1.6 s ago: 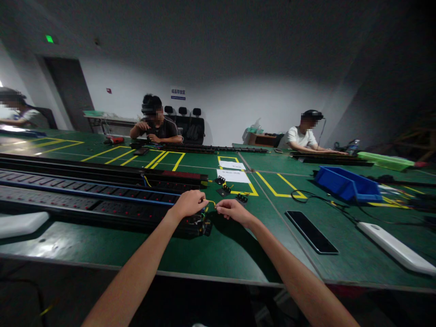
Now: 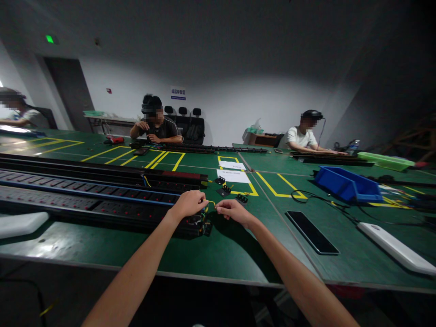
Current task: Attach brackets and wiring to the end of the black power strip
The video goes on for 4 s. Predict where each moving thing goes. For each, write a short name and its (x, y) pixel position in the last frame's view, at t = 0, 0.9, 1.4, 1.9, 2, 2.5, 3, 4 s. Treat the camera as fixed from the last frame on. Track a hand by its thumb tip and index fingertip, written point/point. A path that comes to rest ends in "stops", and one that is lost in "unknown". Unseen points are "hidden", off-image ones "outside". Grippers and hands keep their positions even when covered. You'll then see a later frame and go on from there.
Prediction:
left hand: (207, 201)/(202, 204) (207, 201)/(202, 205) (207, 201)/(202, 204) (207, 201)/(202, 204) (207, 201)/(202, 204) (207, 201)/(202, 205) (214, 201)/(211, 202) (218, 208)/(215, 207)

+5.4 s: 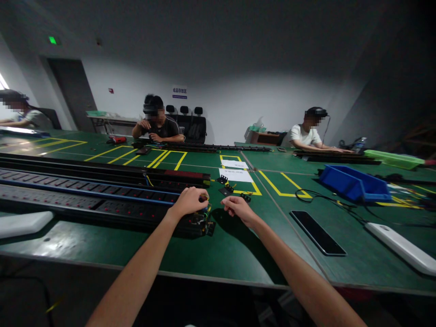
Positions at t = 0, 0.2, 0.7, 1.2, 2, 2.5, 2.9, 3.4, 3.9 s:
right hand: (221, 201)/(222, 204) (221, 202)/(223, 205) (221, 203)/(223, 206) (221, 203)/(223, 206) (221, 203)/(222, 205) (221, 202)/(223, 205) (221, 203)/(222, 205) (220, 202)/(223, 207) (215, 191)/(215, 199)

